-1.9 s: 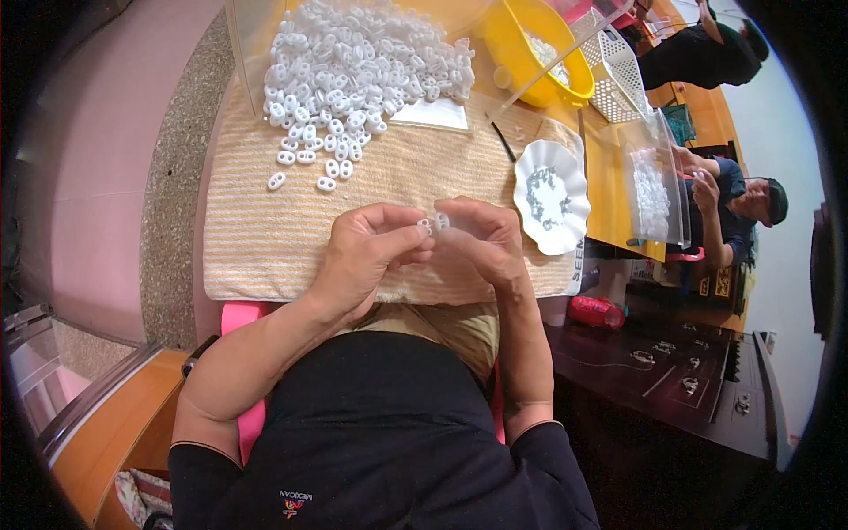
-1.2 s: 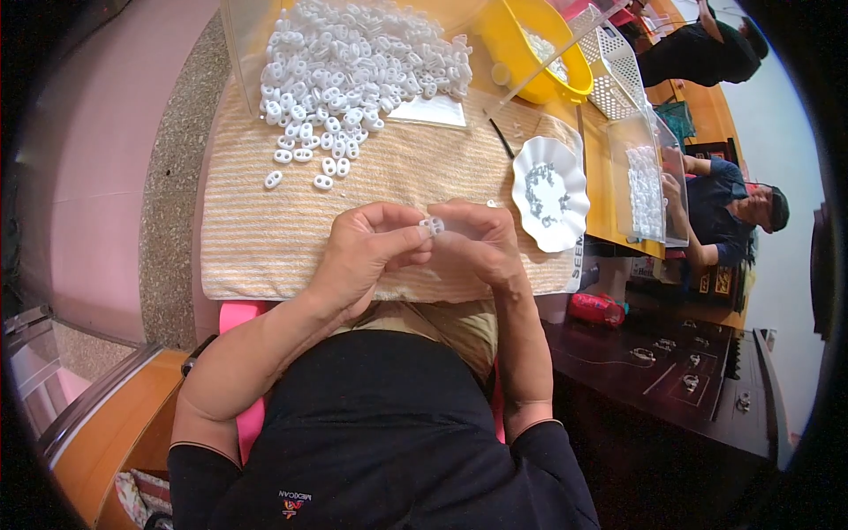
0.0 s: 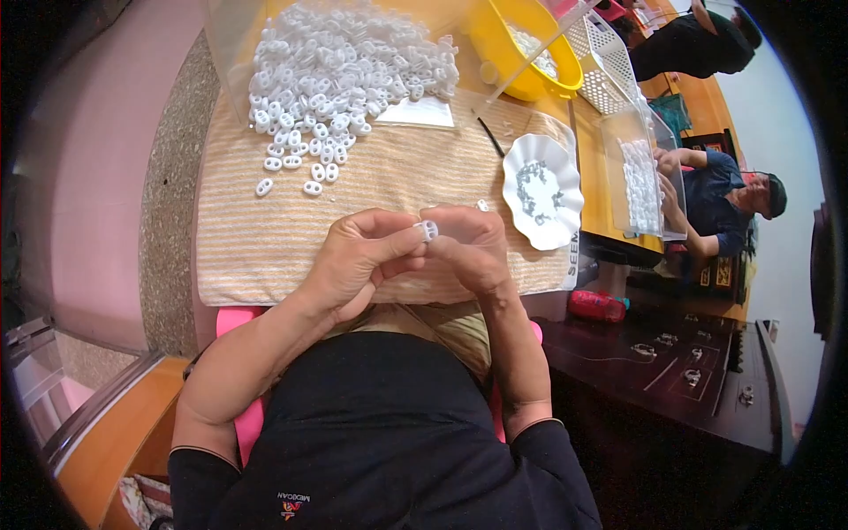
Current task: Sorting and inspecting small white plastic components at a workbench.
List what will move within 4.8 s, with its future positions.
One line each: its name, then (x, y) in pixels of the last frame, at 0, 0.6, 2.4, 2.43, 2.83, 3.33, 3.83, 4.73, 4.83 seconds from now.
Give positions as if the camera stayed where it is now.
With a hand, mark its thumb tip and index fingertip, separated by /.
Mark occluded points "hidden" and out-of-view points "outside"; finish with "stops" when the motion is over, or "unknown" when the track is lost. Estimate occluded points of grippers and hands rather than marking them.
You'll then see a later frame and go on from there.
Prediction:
left hand: (412, 232)/(414, 223) (416, 237)/(409, 236) (411, 217)/(406, 184) (411, 215)/(405, 182) (412, 209)/(409, 182) (411, 212)/(410, 188) (410, 207)/(413, 188) (393, 205)/(401, 202) (393, 206)/(399, 205)
right hand: (429, 243)/(423, 220) (428, 250)/(419, 225) (447, 128)/(447, 115) (443, 127)/(443, 113) (425, 105)/(423, 94) (417, 112)/(419, 110) (410, 135)/(415, 129) (414, 212)/(409, 205) (413, 215)/(410, 205)

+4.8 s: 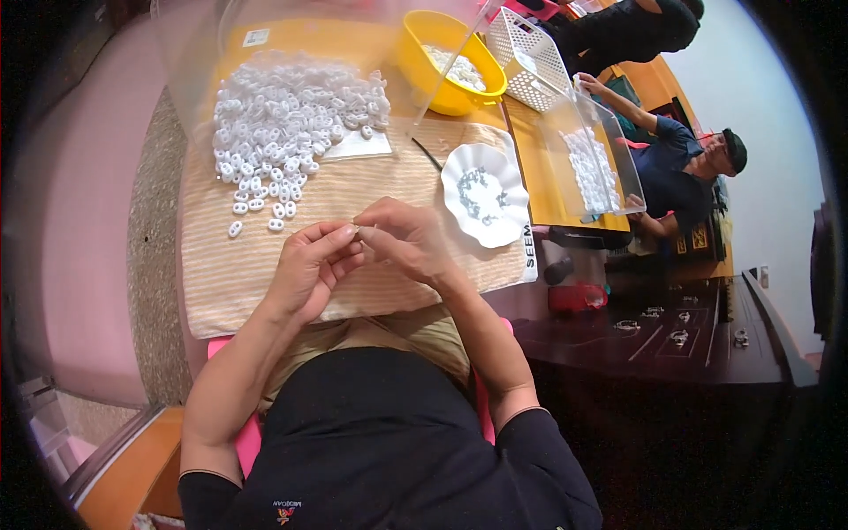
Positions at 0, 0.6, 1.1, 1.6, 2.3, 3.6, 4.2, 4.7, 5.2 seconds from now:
small white plastic insert: (356, 232) (362, 237) (367, 242) (372, 247) (367, 241) (370, 244) stops
left hand: (344, 229)/(350, 227) (355, 238)/(357, 234) (358, 240)/(356, 237) (362, 245)/(359, 244) (362, 245)/(362, 238) (365, 248)/(364, 241) (368, 248)/(371, 241) stops
right hand: (362, 233)/(359, 226) (371, 242)/(364, 234) (365, 253)/(368, 243) (367, 258)/(372, 247) (486, 198)/(482, 190) (483, 203)/(480, 195) (425, 234)/(420, 228) (389, 245)/(384, 244) (385, 249)/(380, 248)

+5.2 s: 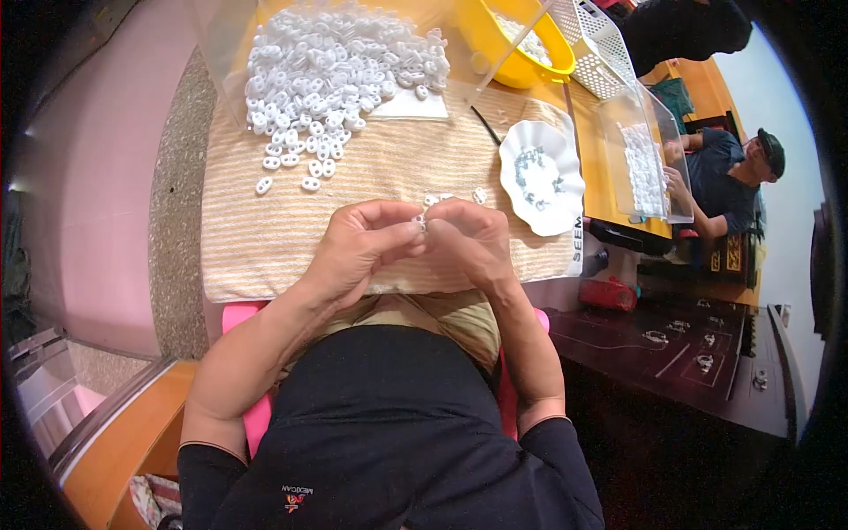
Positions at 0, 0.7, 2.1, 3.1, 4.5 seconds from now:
small white plastic insert: (420, 221) (420, 223) hidden (406, 206) (404, 205)
white oval two-hole plastic shell: (421, 91) (421, 91) (421, 91) (423, 113) (430, 113)
right hand: (432, 224)/(426, 222) (427, 225)/(421, 226) (454, 206)/(449, 195) (441, 119)/(441, 113) (426, 117)/(433, 106)

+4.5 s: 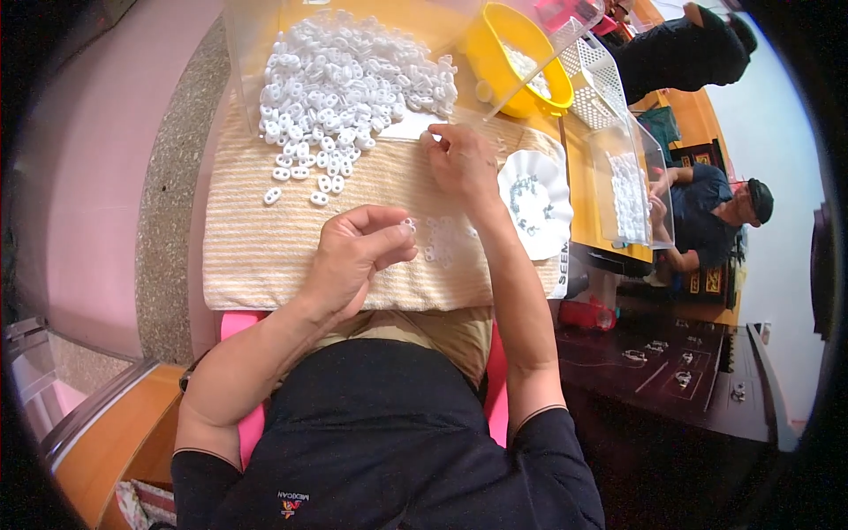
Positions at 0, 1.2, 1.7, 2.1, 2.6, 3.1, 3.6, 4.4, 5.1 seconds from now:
white oval two-hole plastic shell: (435, 136) (438, 175) (437, 174) (435, 172) (438, 174) (444, 185) (435, 210) (427, 222) (426, 226)
right hand: (430, 141)/(437, 130) (458, 191)/(455, 174) (444, 186)/(448, 167) (440, 182)/(445, 169) (444, 182)/(440, 168) (444, 199)/(445, 177) (436, 223)/(431, 200) (427, 235)/(422, 210) (429, 240)/(420, 215)

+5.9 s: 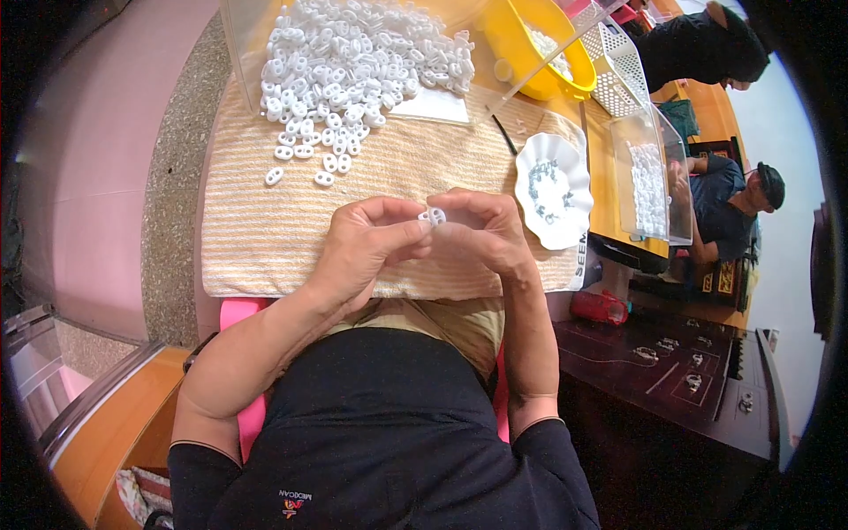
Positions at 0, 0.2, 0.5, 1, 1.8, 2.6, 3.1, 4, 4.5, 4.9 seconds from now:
white oval two-hole plastic shell: (436, 216) (435, 216) (435, 218) (439, 219) (440, 223) (435, 233) (449, 237) hidden hidden hidden
left hand: (423, 222)/(423, 214) (424, 223)/(423, 216) (424, 224)/(424, 215) (428, 226)/(428, 216) (429, 224)/(428, 219) (430, 235)/(422, 238) (430, 232)/(427, 235) (421, 218)/(417, 221) stops
right hand: (440, 229)/(430, 204) (439, 231)/(429, 206) (439, 230)/(429, 205) (443, 232)/(432, 207) (443, 236)/(432, 213) (433, 250)/(426, 225) (444, 244)/(448, 236) (553, 105)/(555, 97) (452, 130)/(455, 113) (412, 116)/(412, 100)

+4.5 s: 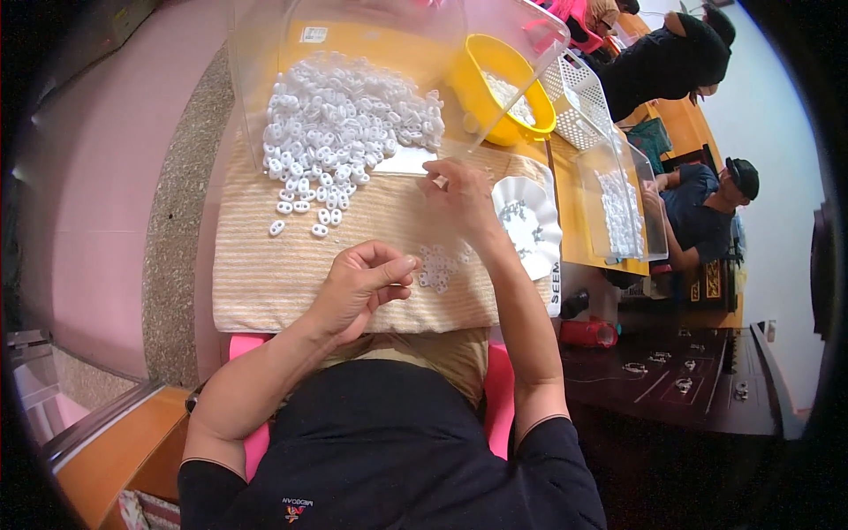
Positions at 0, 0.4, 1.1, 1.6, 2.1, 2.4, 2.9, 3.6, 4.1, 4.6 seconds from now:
right hand: (428, 182)/(430, 166) (393, 172)/(392, 157) (392, 161)/(391, 155) (386, 165)/(385, 156) (386, 174)/(385, 164) (391, 172)/(388, 164) (402, 159)/(403, 158) (410, 248)/(406, 240) (426, 275)/(425, 263) (520, 266)/(521, 258)

